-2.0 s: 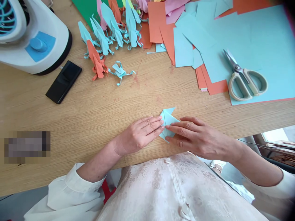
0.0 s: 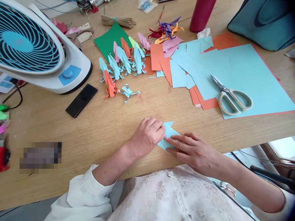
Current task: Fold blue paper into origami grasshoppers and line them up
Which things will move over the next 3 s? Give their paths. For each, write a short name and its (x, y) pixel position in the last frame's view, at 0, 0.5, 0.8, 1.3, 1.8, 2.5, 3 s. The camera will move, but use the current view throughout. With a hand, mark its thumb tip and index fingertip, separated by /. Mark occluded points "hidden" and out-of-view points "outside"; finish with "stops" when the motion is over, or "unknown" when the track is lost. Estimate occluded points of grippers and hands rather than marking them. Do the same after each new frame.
left hand: (165, 134)/(163, 131) (164, 135)/(164, 136) (165, 142)/(167, 138) (164, 149)/(167, 139) (163, 148)/(167, 141) (152, 136)/(158, 133) (158, 134)/(161, 130)
right hand: (179, 156)/(169, 152) (179, 156)/(166, 151) (179, 156)/(166, 152) (173, 140)/(163, 136) (167, 133)/(162, 131) (167, 134)/(160, 128) (166, 134)/(159, 128)

